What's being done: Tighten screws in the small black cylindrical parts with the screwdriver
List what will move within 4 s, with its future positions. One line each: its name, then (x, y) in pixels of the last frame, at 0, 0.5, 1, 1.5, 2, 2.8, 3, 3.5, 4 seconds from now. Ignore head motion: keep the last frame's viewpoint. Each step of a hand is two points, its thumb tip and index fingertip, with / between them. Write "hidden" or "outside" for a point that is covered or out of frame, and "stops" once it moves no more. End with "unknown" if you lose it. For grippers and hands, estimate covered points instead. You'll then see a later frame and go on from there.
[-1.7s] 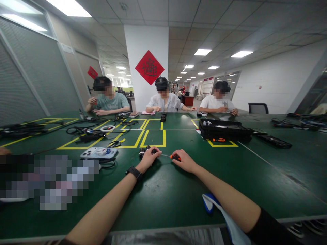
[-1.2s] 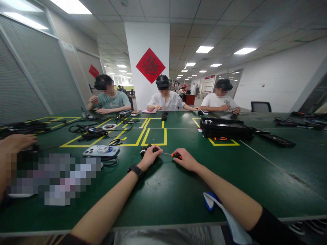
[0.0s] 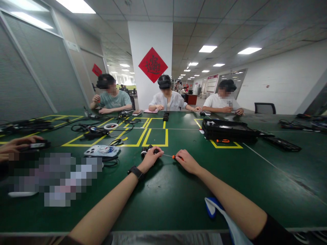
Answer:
right hand: (177, 157)/(176, 160) (177, 161)/(177, 158) (178, 153)/(178, 155) (186, 150)/(192, 154) (188, 152)/(191, 150) (191, 155)/(187, 152) (193, 154)/(191, 152) (189, 149)/(185, 150) (177, 160)/(176, 158)

